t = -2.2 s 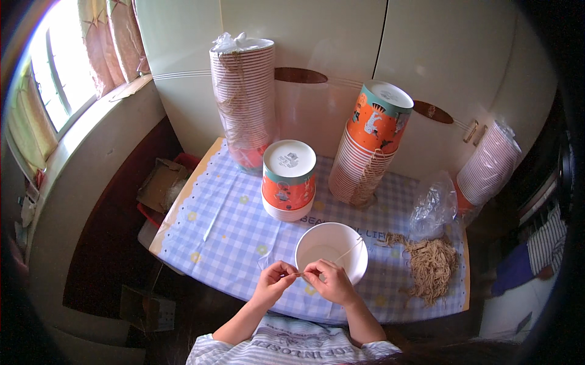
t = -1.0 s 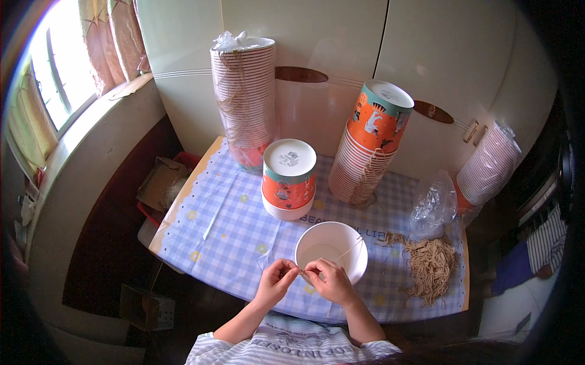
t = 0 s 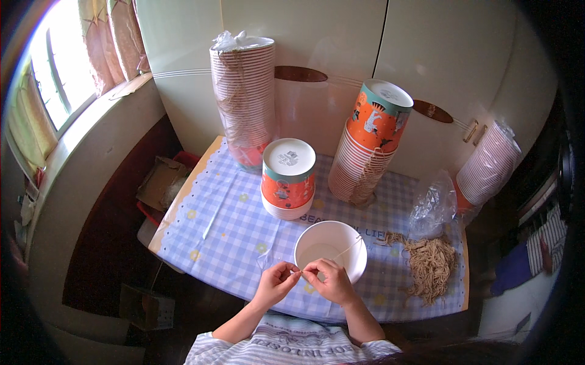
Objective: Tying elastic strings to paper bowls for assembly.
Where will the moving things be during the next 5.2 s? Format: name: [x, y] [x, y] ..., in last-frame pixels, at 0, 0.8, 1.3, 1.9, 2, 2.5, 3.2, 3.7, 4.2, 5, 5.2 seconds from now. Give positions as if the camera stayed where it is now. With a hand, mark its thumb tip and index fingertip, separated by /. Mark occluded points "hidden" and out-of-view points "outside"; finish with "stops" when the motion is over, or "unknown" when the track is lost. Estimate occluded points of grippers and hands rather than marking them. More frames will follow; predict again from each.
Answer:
beige elastic string: [340, 255] [340, 254] [340, 255] [340, 255] [340, 255] [340, 255] [336, 289] [346, 285] stops
right hand: [306, 273]/[308, 270] [305, 273]/[308, 270] [306, 275]/[308, 273] [307, 273]/[309, 270] [306, 273]/[308, 270] [316, 272]/[323, 262] [304, 299]/[305, 291] [307, 296]/[308, 295] [307, 300]/[311, 301] stops

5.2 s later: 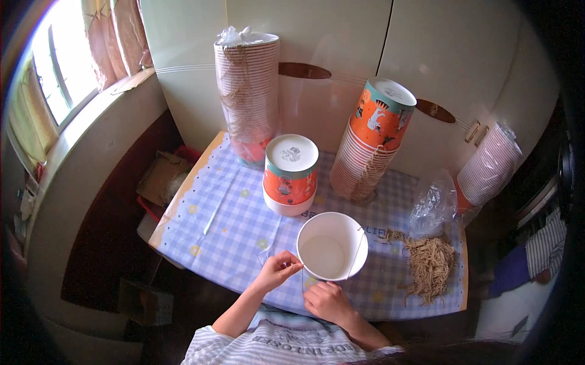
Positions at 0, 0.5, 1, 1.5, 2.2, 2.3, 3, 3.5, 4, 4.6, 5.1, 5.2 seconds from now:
orange and teal paper bowl: [333, 246] [333, 246] [309, 276] [312, 273] [315, 202] [330, 165] [393, 91] [384, 109] stops
orange and teal paper bowl: [291, 171] [291, 171] [291, 171] [291, 171] [291, 171] [291, 171] [291, 171] [291, 171] [291, 171] [291, 171] [304, 174] [303, 174]
beige elastic string: [345, 279] [359, 269] [344, 259] hidden hidden hidden hidden hidden hidden hidden hidden hidden
left hand: [301, 265]/[298, 267] [289, 262]/[290, 254] [279, 259]/[280, 241] [266, 270]/[276, 234] [297, 236]/[294, 201] [314, 205]/[314, 167] [391, 109]/[362, 64] [382, 125]/[357, 85] [380, 129]/[357, 89] [336, 159]/[329, 132] [286, 181]/[284, 168] [286, 180]/[284, 167]
right hand: [308, 300]/[313, 300] [335, 284]/[337, 275] [353, 266]/[351, 266] [357, 256]/[349, 260] [383, 220]/[376, 207] [402, 201]/[398, 183] [405, 117]/[418, 97] [392, 134]/[408, 109] [390, 136]/[407, 112] [386, 168]/[389, 162] [349, 235]/[348, 227] [338, 261]/[337, 253]

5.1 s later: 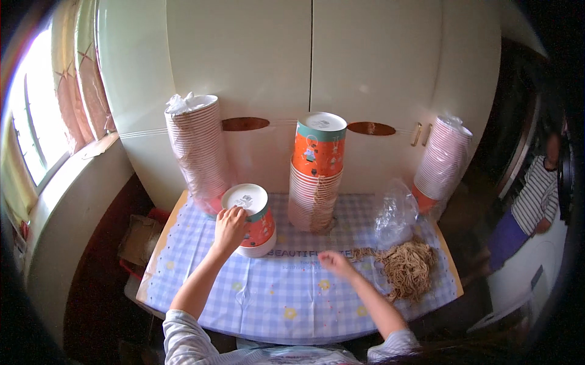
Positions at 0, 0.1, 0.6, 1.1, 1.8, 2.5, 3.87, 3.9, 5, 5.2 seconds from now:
orange and teal paper bowl: [250, 215] [250, 215] [250, 211] [209, 205] [288, 287] [279, 311] [301, 304] [301, 303] [312, 307] [312, 306]
beige elastic string: hidden hidden hidden hidden hidden hidden [381, 192] [387, 185] [325, 282] [325, 281]
small bundle of beige strings: [362, 254] [362, 254] [362, 254] [362, 254] [362, 254] [362, 254] [338, 256] [343, 252] [364, 250] [364, 250]
left hand: [248, 225]/[244, 214] [249, 224]/[244, 213] [247, 219]/[238, 207] [192, 235]/[184, 228] [254, 302]/[261, 300] [248, 307]/[246, 289] [271, 305]/[265, 289] [272, 306]/[265, 290] [289, 318]/[275, 300] [290, 319]/[276, 300]
right hand: [320, 262]/[318, 256] [316, 288]/[313, 281] [313, 320]/[311, 314] [304, 322]/[302, 312] [298, 316]/[305, 281] [355, 269]/[355, 264] [384, 131]/[384, 127] [387, 124]/[388, 120] [292, 293]/[292, 292] [291, 296]/[292, 294]

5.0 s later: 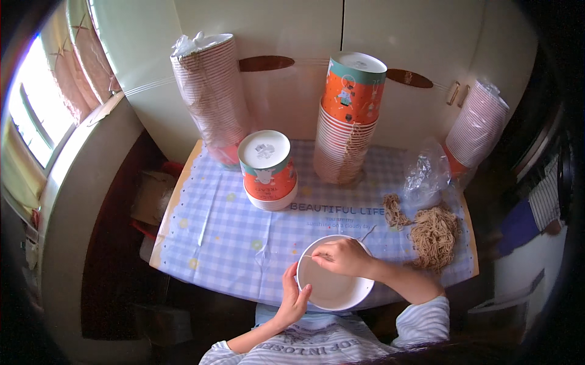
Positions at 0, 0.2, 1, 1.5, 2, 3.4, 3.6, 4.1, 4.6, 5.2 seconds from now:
orange and teal paper bowl: [335, 274] [335, 272] [334, 273] [334, 272] [338, 261] stops
beige elastic string: [352, 246] [351, 245] [351, 244] [350, 241] [316, 263] [313, 258] [309, 259] [306, 257] stops
left hand: [310, 285]/[295, 263] [310, 285]/[296, 263] [290, 264]/[290, 250] [295, 263]/[298, 258] [284, 272]/[286, 275] [305, 261]/[304, 260] [301, 259]/[300, 258] [300, 264]/[294, 257] [297, 267]/[291, 263] [298, 268]/[296, 265]
right hand: [315, 258]/[315, 256] [314, 260]/[315, 258] [313, 257]/[313, 256] [309, 258]/[307, 255] [319, 266]/[319, 261] [317, 262]/[316, 259] [313, 271]/[313, 268] [305, 266]/[307, 262] stops

